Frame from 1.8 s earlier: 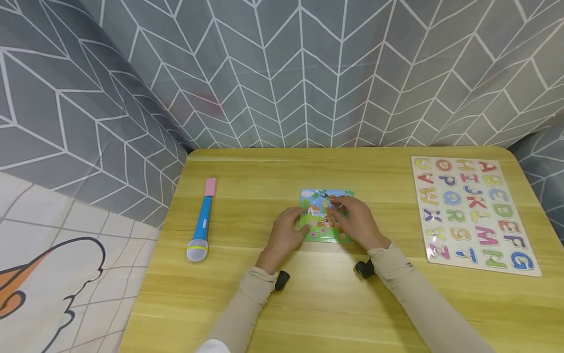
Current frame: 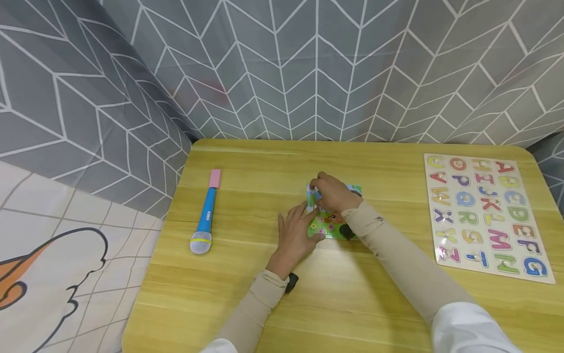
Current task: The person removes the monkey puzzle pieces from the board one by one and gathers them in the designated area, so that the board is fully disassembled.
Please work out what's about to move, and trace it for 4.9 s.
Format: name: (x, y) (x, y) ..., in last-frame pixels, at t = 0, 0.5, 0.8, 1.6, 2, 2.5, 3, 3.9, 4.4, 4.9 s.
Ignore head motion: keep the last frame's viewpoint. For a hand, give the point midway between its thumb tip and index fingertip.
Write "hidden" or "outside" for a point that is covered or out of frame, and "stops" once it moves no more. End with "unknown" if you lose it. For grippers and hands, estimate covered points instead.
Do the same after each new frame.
right hand: (311, 197) (311, 198) (312, 196) (310, 195) (310, 194) (317, 194) (317, 194) (332, 194) (331, 196) (330, 199)

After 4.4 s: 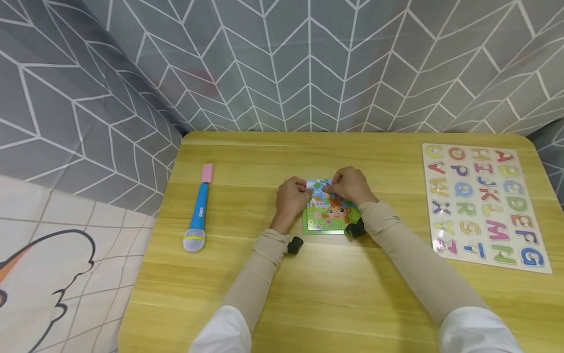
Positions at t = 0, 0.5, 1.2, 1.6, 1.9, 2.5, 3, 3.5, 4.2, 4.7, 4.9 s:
monkey puzzle board: (330, 207) (330, 207) (330, 207) (329, 206) (325, 206) (327, 206) (327, 205) (327, 205) (327, 206) (327, 225) (324, 232)
puzzle piece with leaves and cloud: (315, 187) (315, 188) (317, 186) (315, 187) (306, 184) (312, 183) (324, 185) (354, 186) (372, 208) stops
left hand: (308, 188) (308, 188) (309, 185) (311, 186) (305, 184) (308, 181) (308, 180) (298, 186) (307, 202) (306, 223) (304, 230)
right hand: (326, 189) (326, 192) (326, 192) (326, 193) (326, 193) (322, 189) (326, 189) (354, 191) (375, 215) stops

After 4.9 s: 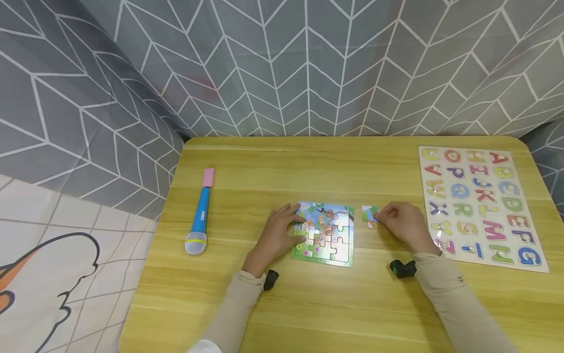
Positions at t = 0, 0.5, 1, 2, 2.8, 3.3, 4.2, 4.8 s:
monkey puzzle board: (323, 233) (322, 235) (314, 231) (307, 228) stops
puzzle piece with leaves and cloud: (370, 214) (370, 211) (365, 211) (350, 209) stops
left hand: (304, 232) (302, 234) (293, 232) (287, 217) (295, 208) (298, 209) (303, 207) (302, 205)
right hand: (376, 218) (340, 227) (356, 221) (314, 226) stops

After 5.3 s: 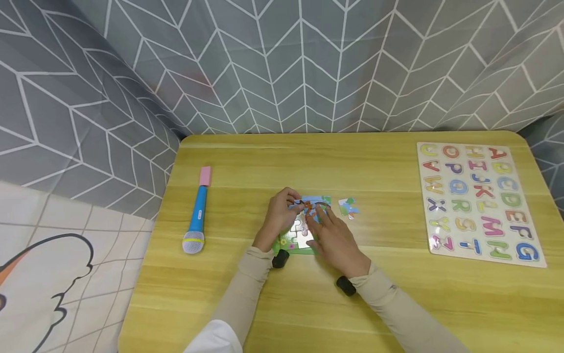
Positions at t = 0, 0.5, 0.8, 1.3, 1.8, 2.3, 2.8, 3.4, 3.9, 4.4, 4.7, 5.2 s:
puzzle piece with monkey tail: (303, 204) (303, 204) (303, 204) (304, 202) (303, 202) (299, 202) (301, 202) (297, 207) (298, 209) (311, 195) (319, 186) (366, 195)
left hand: (301, 204) (300, 203) (299, 206) (299, 221) (317, 239) (319, 238) (319, 239) (320, 244) stops
right hand: (305, 231) (304, 230) (309, 212) (298, 211) (297, 210) (294, 207) (295, 209) (293, 216) (296, 221) unknown

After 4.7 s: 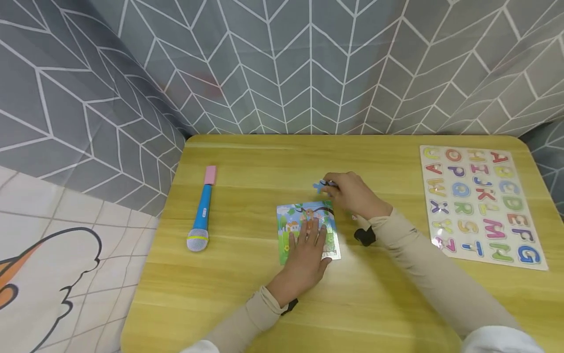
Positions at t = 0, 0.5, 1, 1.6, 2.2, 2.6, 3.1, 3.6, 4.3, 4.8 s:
puzzle piece with monkey tail: (324, 186) (370, 196) (379, 207) (375, 206) (369, 206) (374, 205) (371, 205) (369, 203) (374, 206) (374, 206)
right hand: (320, 191) (367, 193) (380, 200) (374, 198) (354, 207) (371, 205) (370, 206) (358, 201) (320, 216) (318, 217)

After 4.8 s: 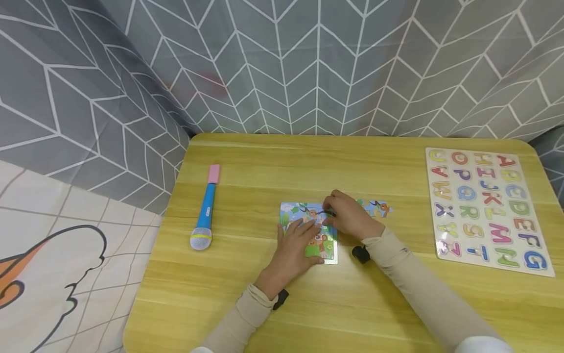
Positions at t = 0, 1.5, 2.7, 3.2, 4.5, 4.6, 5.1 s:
puzzle piece with branch tip: (325, 213) (358, 198) (402, 211) stops
left hand: (321, 245) (321, 245) (319, 241) (317, 242) (318, 253) stops
right hand: (322, 219) (359, 193) (410, 203) (410, 202) (290, 222) stops

